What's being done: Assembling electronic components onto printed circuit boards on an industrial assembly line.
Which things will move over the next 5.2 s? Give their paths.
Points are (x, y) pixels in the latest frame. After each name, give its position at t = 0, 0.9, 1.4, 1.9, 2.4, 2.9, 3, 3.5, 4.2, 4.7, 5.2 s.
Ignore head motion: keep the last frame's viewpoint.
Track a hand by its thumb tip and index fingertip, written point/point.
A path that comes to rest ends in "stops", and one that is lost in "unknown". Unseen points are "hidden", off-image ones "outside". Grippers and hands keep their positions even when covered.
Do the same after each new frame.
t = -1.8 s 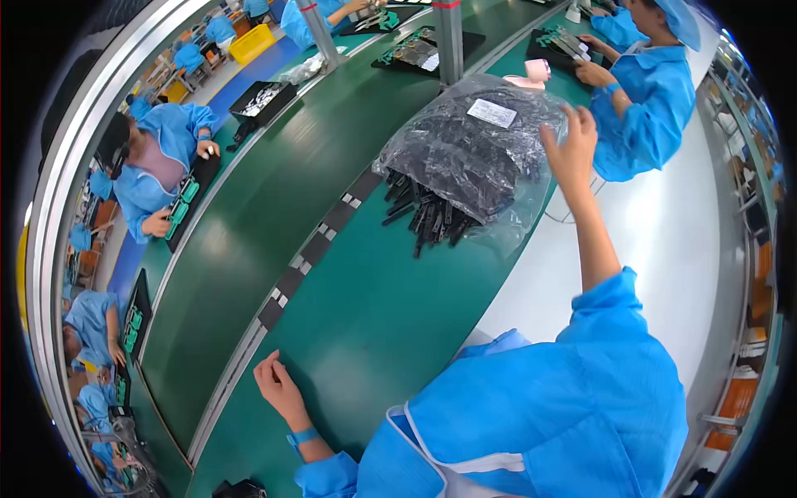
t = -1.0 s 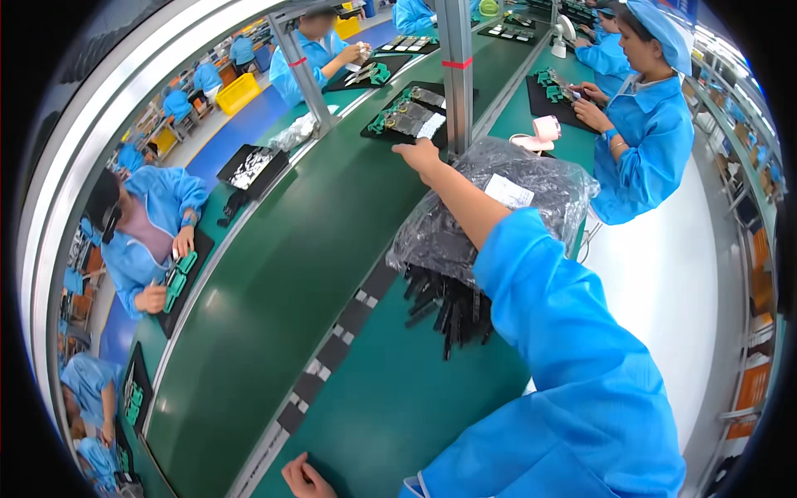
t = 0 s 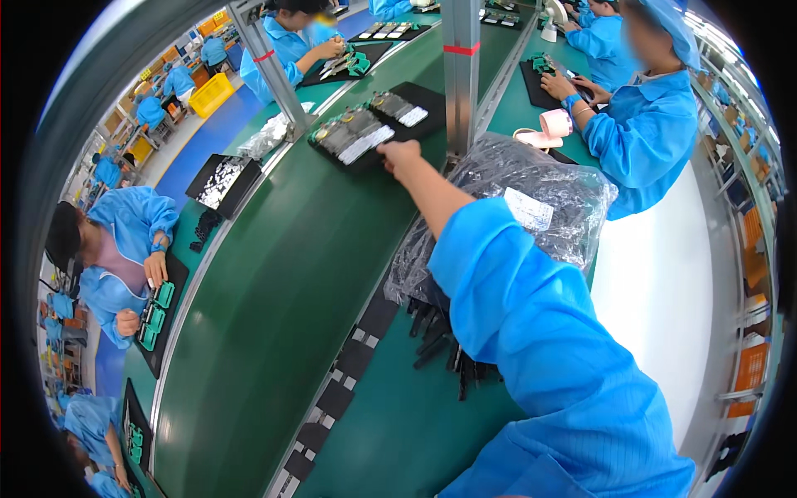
black tray of circuit boards: (377, 126) (319, 375) (343, 447) (389, 440) (398, 463) stops
circuit board with green bracket: (397, 107) (311, 380) (339, 464) (390, 465) outside (415, 492) (415, 485) (414, 483) (410, 481) (415, 486) (415, 486)
circuit board with green bracket: (366, 127) (295, 410) (312, 487) (352, 482) outside outside outside outside outside outside outside
circuit board with green bracket: (341, 141) (295, 450) outside outside outside stops
black plastic strip: hidden hidden hidden (422, 339) (411, 351) (399, 363) (395, 379) (382, 456) (378, 451) (384, 449) hidden
black plastic strip: hidden hidden hidden hidden hidden hidden hidden hidden hidden (420, 327) (346, 455)
left hand: outside (316, 488)/(309, 468) outside outside outside/(394, 492) (455, 484)/(401, 481) (457, 477)/(396, 475) (462, 475)/(402, 473) (460, 479)/(405, 474) outside/(381, 489) (425, 490)/(377, 489)
right hand: (375, 147)/(384, 149) (334, 428)/(342, 401) outside (437, 338)/(433, 332) (425, 359)/(420, 351) (414, 361)/(413, 353) (412, 378)/(410, 369) (380, 454)/(378, 446) (383, 457)/(377, 440) (426, 332)/(422, 327) (350, 464)/(348, 455)

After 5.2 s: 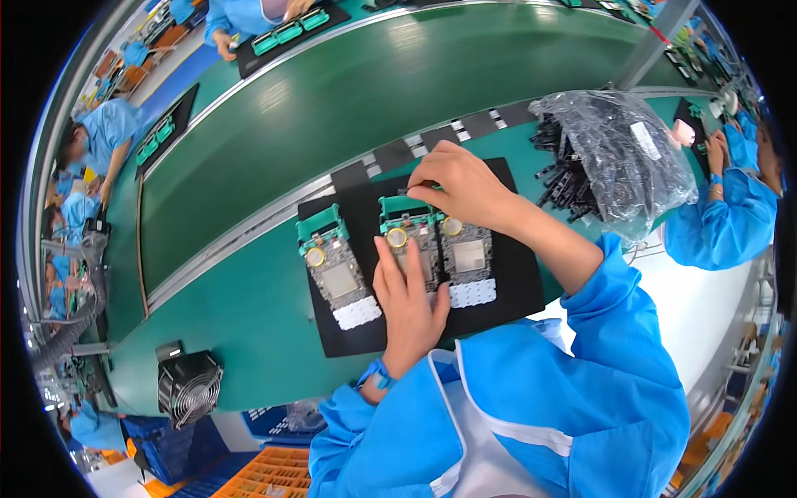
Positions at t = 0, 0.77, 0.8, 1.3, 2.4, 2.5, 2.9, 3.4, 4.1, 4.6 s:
black tray of circuit boards: (421, 256) (421, 256) (421, 256) (421, 256) (421, 256) (421, 256) (421, 256) (421, 256) (424, 251) (355, 138)
circuit board with green bracket: (467, 249) (467, 249) (467, 249) (467, 249) (467, 249) (467, 249) (467, 249) (467, 249) (467, 249) (377, 122)
circuit board with green bracket: (413, 251) (412, 256) (413, 256) (410, 253) (409, 259) (409, 259) (409, 259) (409, 259) (409, 259) (333, 135)
circuit board with green bracket: (336, 270) (336, 270) (336, 270) (336, 270) (351, 261) (352, 262) (357, 262) (359, 263) (354, 261) (300, 142)
black plastic strip: (412, 190) (404, 217) (405, 217) (404, 218) (404, 218) (404, 218) hidden hidden hidden hidden
black plastic strip: hidden hidden hidden hidden (492, 139) (432, 154) (335, 226) (339, 224) (343, 223) hidden
left hand: (439, 287)/(414, 241) (440, 288)/(414, 243) (440, 288)/(414, 244) (438, 288)/(411, 243) (379, 279)/(325, 238) (381, 278)/(327, 240) (384, 274)/(325, 240) (386, 275)/(327, 239) (384, 276)/(333, 239) (355, 277)/(335, 247)
right hand: (415, 195)/(419, 187) (400, 224)/(422, 211) (399, 224)/(423, 212) (541, 166)/(541, 159) (495, 146)/(500, 137) (443, 160)/(447, 150) (338, 226)/(343, 218) (344, 228)/(352, 216) (535, 233)/(533, 227) (428, 90)/(426, 102)

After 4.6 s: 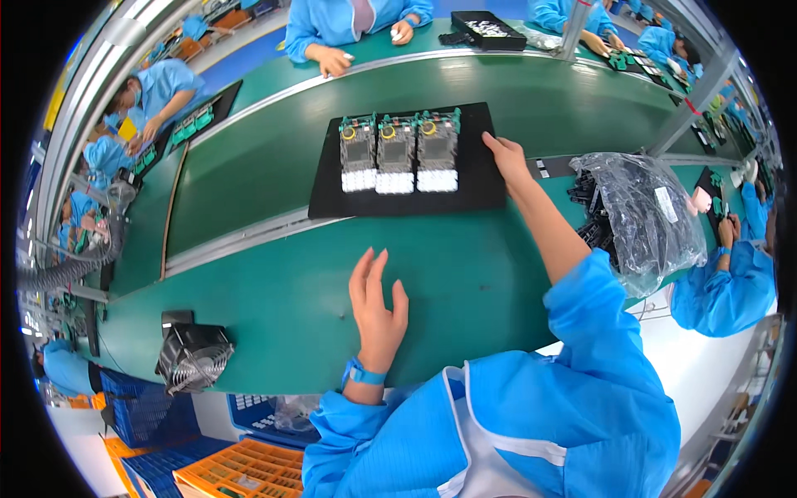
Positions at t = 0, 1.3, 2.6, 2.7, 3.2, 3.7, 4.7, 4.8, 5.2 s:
black tray of circuit boards: (406, 162) (362, 51) stops
left hand: (394, 285)/(383, 253) (390, 281)/(398, 271) (425, 296)/(432, 288) (421, 294)/(430, 286) (372, 276)/(384, 267) (321, 264)/(333, 268) (399, 254)/(405, 263) (423, 235)/(427, 244) (436, 234)/(444, 241)
right hand: (483, 131)/(479, 142) (535, 176)/(523, 191) (491, 203)/(486, 204) (487, 205)/(482, 207) (456, 201)/(450, 205) (424, 209)/(421, 216) (432, 222)/(429, 227) (434, 220)/(431, 223) (559, 101)/(564, 103)

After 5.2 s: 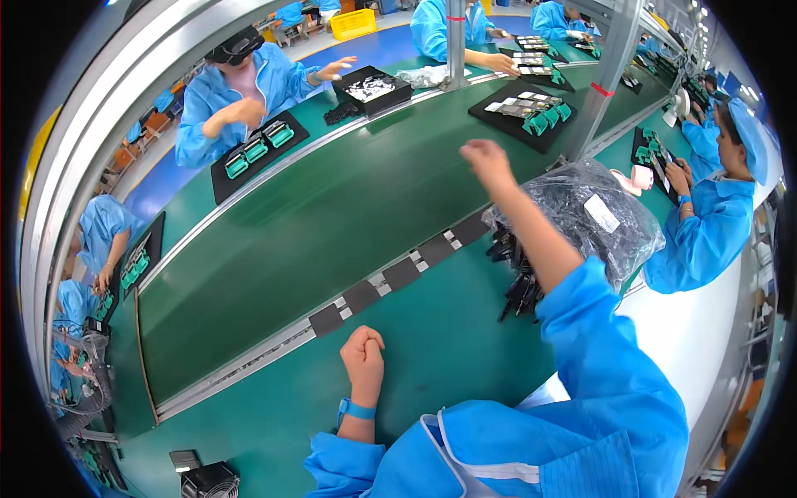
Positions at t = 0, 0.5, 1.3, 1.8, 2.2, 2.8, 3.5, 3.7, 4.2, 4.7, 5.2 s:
black tray of circuit boards: (524, 115) (521, 116) (496, 126) (402, 284) (385, 330) (388, 349) stops
black plastic strip: hidden hidden hidden hidden hidden hidden (512, 296) (506, 286) (493, 287) (438, 306) (437, 309)
left hand: (370, 341)/(379, 347) (375, 346)/(383, 349) (380, 340)/(386, 343) (294, 341)/(306, 341) (302, 338)/(289, 325) (365, 377)/(353, 352) (467, 377)/(449, 337) (468, 377)/(450, 338) unknown
right hand: (461, 148)/(468, 144) (538, 129)/(542, 137) (502, 151)/(507, 153) (489, 289)/(466, 252) (455, 266)/(445, 251) (515, 282)/(512, 276) (510, 297)/(515, 292) (512, 297)/(514, 292) (500, 291)/(497, 284) (452, 303)/(450, 298) (443, 312)/(444, 301)

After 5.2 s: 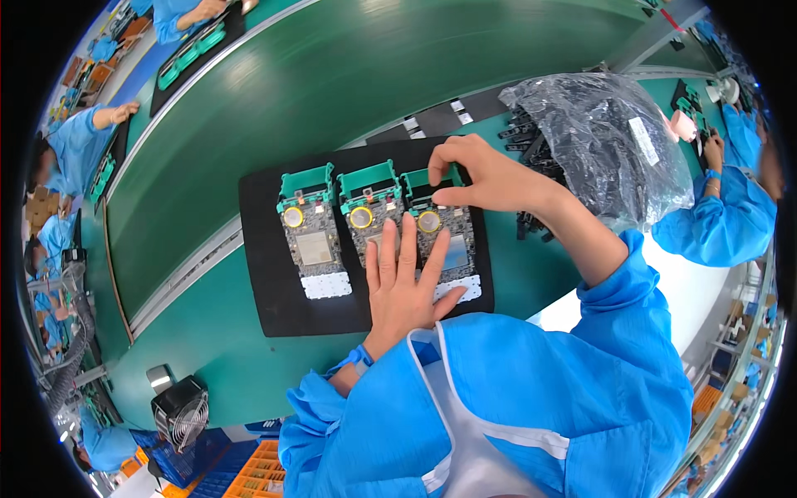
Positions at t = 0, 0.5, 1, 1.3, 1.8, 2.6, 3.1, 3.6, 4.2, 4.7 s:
black plastic strip: hidden (510, 134) (477, 117) (419, 128) (370, 193) (375, 192) (375, 192) hidden hidden hidden
black plastic strip: hidden hidden hidden hidden hidden hidden (465, 134) (322, 165) (313, 191) (321, 193)
right hand: (439, 200)/(442, 186) (512, 140)/(509, 127) (488, 120)/(490, 113) (425, 134)/(427, 125) (375, 192)/(380, 184) (440, 130)/(438, 112) (477, 139)/(478, 129) (332, 166)/(336, 159) (315, 192)/(324, 185) (388, 150)/(382, 126)

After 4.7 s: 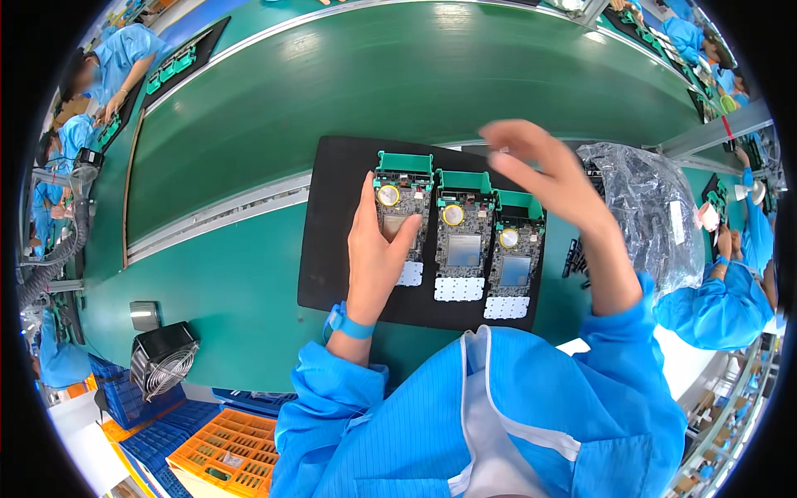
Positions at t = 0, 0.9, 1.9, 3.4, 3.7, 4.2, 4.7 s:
black tray of circuit boards: (422, 234) (397, 131) (343, 70) stops
left hand: (416, 220)/(373, 174) (333, 190)/(301, 155) (380, 236)/(376, 204) (473, 244)/(478, 217) (482, 251)/(479, 219) (462, 251)/(482, 212) (476, 251)/(483, 222)
right hand: (495, 160)/(489, 138) (488, 98)/(477, 119) (368, 269)/(350, 232) (412, 245)/(403, 229) (411, 245)/(402, 229) (407, 247)/(399, 231) (414, 245)/(405, 228)

